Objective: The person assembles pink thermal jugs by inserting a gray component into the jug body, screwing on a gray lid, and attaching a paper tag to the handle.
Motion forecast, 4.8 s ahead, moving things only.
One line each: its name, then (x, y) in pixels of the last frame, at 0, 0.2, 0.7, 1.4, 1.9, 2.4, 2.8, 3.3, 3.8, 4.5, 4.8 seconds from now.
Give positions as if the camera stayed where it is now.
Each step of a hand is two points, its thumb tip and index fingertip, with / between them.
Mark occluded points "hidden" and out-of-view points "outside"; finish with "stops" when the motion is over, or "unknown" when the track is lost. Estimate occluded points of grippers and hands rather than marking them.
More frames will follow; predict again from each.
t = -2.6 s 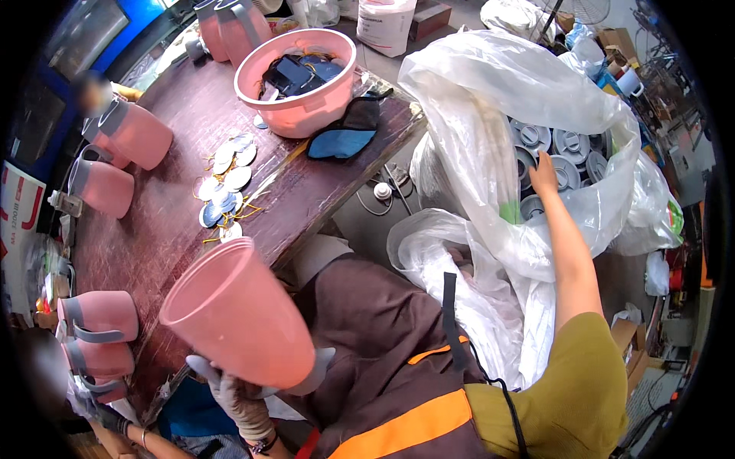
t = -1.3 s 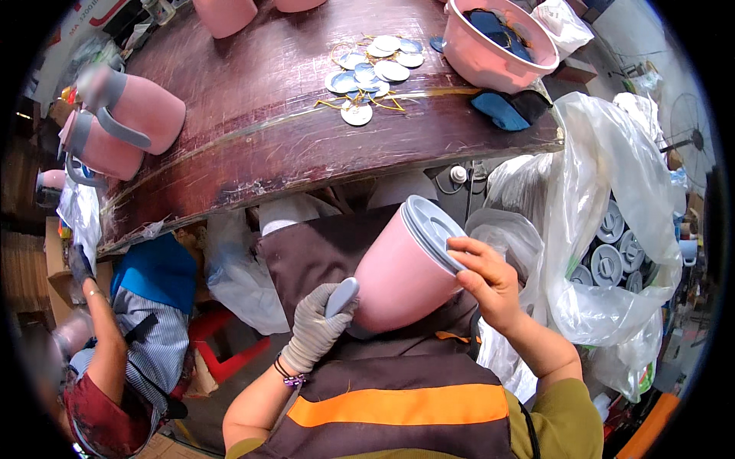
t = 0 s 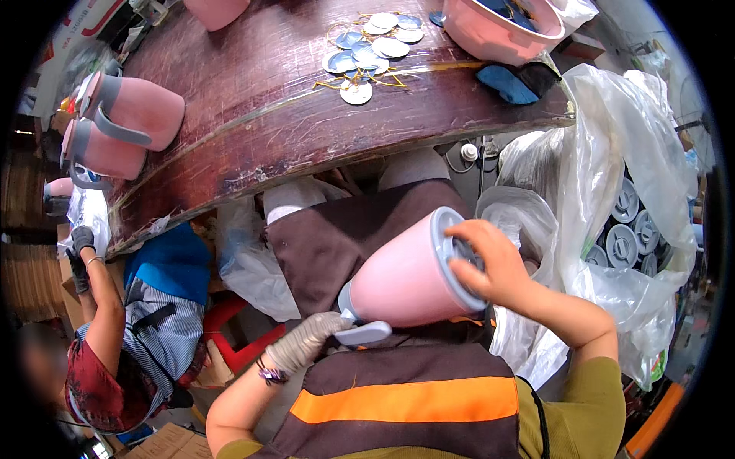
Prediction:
pink thermal jug: (404, 279) (388, 260) (375, 251) (378, 265) (374, 285) (378, 283) (364, 295) (397, 265) (360, 240) (369, 248) (363, 262)
round gray base cap: (458, 259) (477, 265) hidden hidden hidden hidden hidden hidden hidden hidden hidden
pink and gray jug lid: hidden hidden hidden (447, 267) (446, 284) (450, 279) (427, 321) (442, 207) (365, 166) (374, 176) (376, 203)
left hand: (344, 316)/(354, 330) (328, 297)/(328, 285) (321, 289)/(319, 261) (406, 311)/(397, 280) (385, 237)/(383, 220) (390, 244)/(386, 222) (406, 245)/(407, 219) (401, 259)/(386, 242) (417, 261)/(419, 241) (439, 273)/(428, 250) (402, 307)/(395, 284)
right hand: (455, 267)/(454, 238) (479, 231)/(473, 246) (499, 269)/(505, 262) (427, 306)/(423, 224) (435, 301)/(411, 281) (440, 322)/(423, 264) (414, 362)/(397, 332) (423, 215)/(421, 186) (373, 157)/(355, 125) (358, 204)/(356, 161) (358, 219)/(351, 191)

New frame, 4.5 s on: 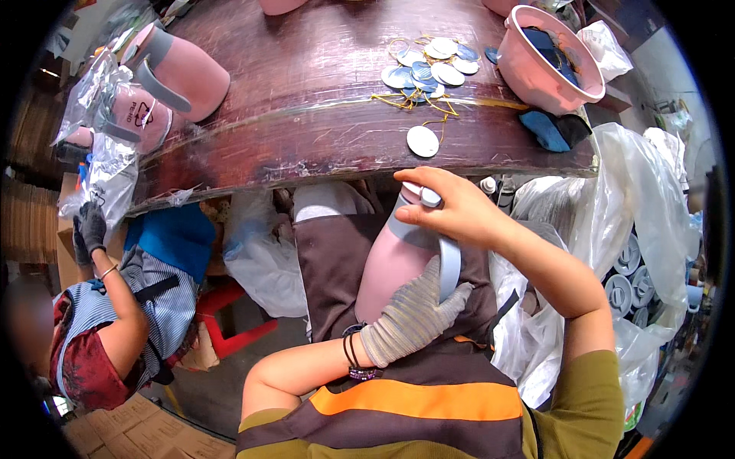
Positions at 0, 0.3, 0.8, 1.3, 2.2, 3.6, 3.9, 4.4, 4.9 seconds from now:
pink thermal jug: (402, 262) (398, 274) (405, 317) (407, 306) (393, 328) (404, 264) (391, 266) (394, 272) (394, 272)
pink and gray jug lid: (420, 194) (422, 220) (419, 389) (468, 321) (425, 364) (401, 189) (372, 183) (381, 182) (381, 182)
round paper tag with string: (423, 141) (423, 141) (423, 141) (423, 141) (423, 141) (423, 141) (451, 166) (357, 245) (382, 239)
left hand: (462, 295)/(455, 272) (424, 322)/(420, 299) (436, 257)/(439, 240) (417, 262)/(424, 242) (449, 277)/(461, 253) (437, 273)/(442, 280) (386, 240)/(400, 237) (348, 254)/(348, 241) (381, 258)/(375, 235)
right hand: (403, 218)/(403, 176) (403, 232)/(399, 204) (414, 404)/(389, 398) (455, 325)/(442, 302) (417, 395)/(398, 390) (445, 166)/(428, 134) (457, 179)/(450, 163) (439, 245)/(424, 247) (391, 249)/(380, 216)

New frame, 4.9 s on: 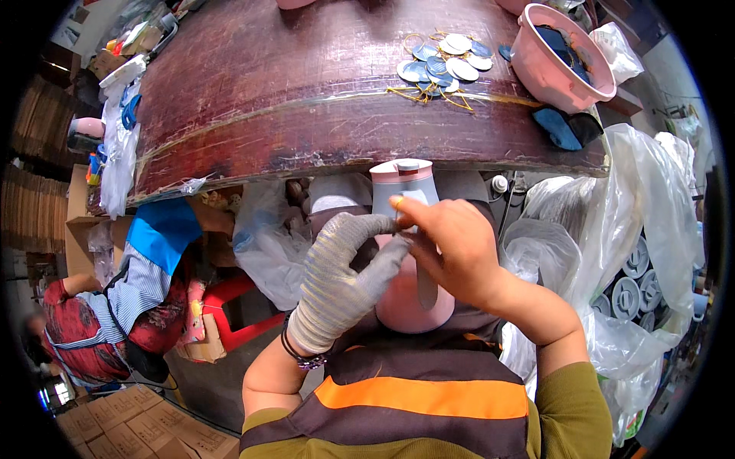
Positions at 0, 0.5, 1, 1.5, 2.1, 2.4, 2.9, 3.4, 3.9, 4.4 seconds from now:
pink thermal jug: (411, 264) (409, 259) (227, 96) (161, 82) stops
pink thermal jug: hidden hidden outside outside (299, 67) (329, 78) (477, 203) (494, 246) (510, 267) (460, 269)
round gray base cap: hidden hidden hidden hidden hidden hidden (668, 307) (624, 310) (634, 249) (491, 237)
pink and gray jug lid: (402, 169) (394, 173) (159, 63) (123, 61) stops
round paper tag with string: (396, 227) (453, 173) (206, 94) hidden hidden hidden hidden hidden hidden hidden
left hand: (395, 246)/(389, 223) (420, 282)/(424, 269) (227, 130)/(234, 118) (242, 144)/(242, 140) (266, 108)/(273, 109) (283, 91)/(282, 95) (370, 209)/(357, 216) (397, 262)/(389, 265) (414, 295)/(408, 289) (397, 298)/(389, 288)
right hand: (405, 238)/(396, 203) (462, 178)/(460, 171) (438, 103)/(430, 102) outside (380, 209)/(372, 195) (249, 457)/(249, 439) (599, 232)/(595, 219) (613, 304)/(628, 311) (643, 278)/(643, 270) (495, 287)/(494, 266)

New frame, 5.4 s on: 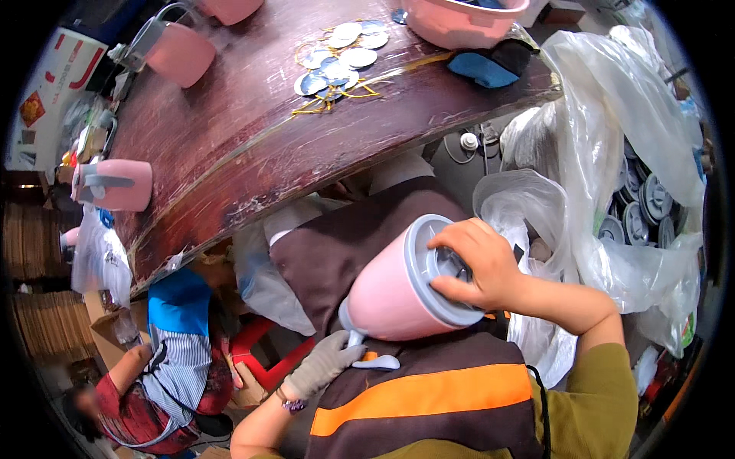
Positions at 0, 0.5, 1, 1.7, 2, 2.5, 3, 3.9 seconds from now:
pink thermal jug: (400, 287) (410, 299) (374, 304) (396, 243) (423, 261) (372, 295) (365, 322) (345, 322)
round gray base cap: (444, 271) (462, 295) hidden hidden hidden hidden hidden hidden
pink and gray jug lid: hidden hidden hidden (507, 256) (523, 218) (424, 290) (411, 332) (381, 333)
left hand: (362, 347)/(357, 345) (362, 350)/(362, 354) (282, 320)/(262, 295) (339, 281)/(331, 260) (383, 305)/(377, 284) (361, 308)/(364, 280) (376, 280)/(375, 265) (394, 233)/(385, 205)
right hand: (435, 283)/(439, 246) (448, 322)/(451, 282) (498, 235)/(488, 236) (492, 269)/(494, 261) (516, 238)/(519, 199) (429, 323)/(403, 287) (432, 351)/(399, 337) (408, 362)/(386, 345)

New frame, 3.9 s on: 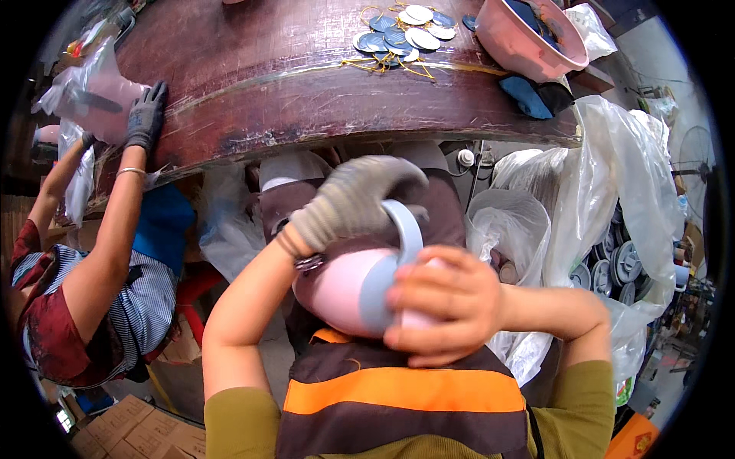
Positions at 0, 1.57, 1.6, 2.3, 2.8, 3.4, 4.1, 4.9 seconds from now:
pink thermal jug: (354, 289) (363, 213) (364, 210) (371, 214) (369, 217) (376, 220) (186, 102) (121, 42)
pink and gray jug lid: (423, 304) (351, 135) (353, 133) (356, 131) (360, 125) (369, 132) (132, 41) hidden
round paper tag with string: hidden (423, 38) (425, 37) (387, 191) (327, 212) (413, 115) (138, 59) hidden
left hand: (419, 210)/(417, 180) (391, 220)/(395, 215) (391, 217)/(396, 213) (354, 212)/(358, 201) (326, 223)/(318, 212) (387, 280)/(390, 257) (125, 94)/(141, 82) outside
right hand: (417, 344)/(405, 322) (426, 45)/(433, 34) (428, 46)/(435, 37) (397, 174)/(397, 164) (408, 227)/(381, 208) (419, 106)/(411, 98) (449, 111)/(443, 110) (433, 119)/(434, 108)

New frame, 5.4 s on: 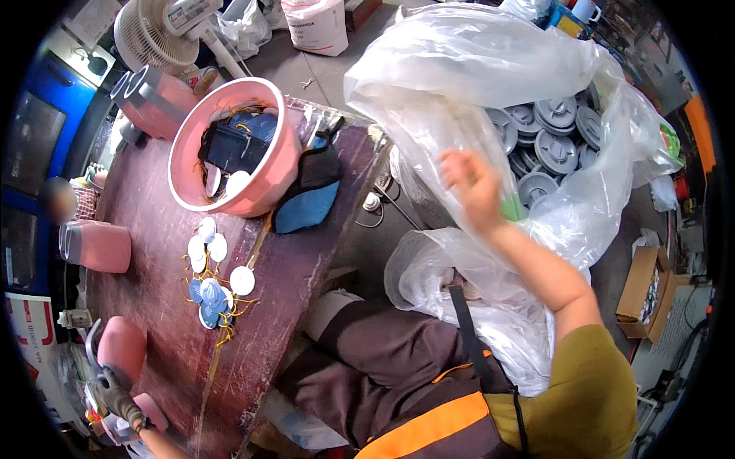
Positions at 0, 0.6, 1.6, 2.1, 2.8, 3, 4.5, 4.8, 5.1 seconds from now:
pink thermal jug: (118, 356) (171, 430) (313, 427) (285, 447) (317, 443) (326, 432) (331, 425) (331, 417) (334, 411)
round gray base cap: hidden hidden (346, 376) (352, 395) hidden hidden hidden hidden hidden
left hand: (103, 365)/(102, 372) (154, 454)/(148, 445) (274, 433)/(280, 411) (244, 456)/(237, 425) (260, 458)/(246, 436) (304, 444)/(287, 428) (336, 430)/(318, 408) (328, 423)/(314, 406) (332, 420)/(316, 404)
right hand: (443, 172)/(436, 168) (483, 132)/(482, 120) (392, 402)/(380, 392) (374, 407)/(348, 388) (433, 272)/(430, 283) (452, 267)/(451, 257) (407, 298)/(405, 296) (465, 280)/(462, 271) (449, 282)/(449, 265)

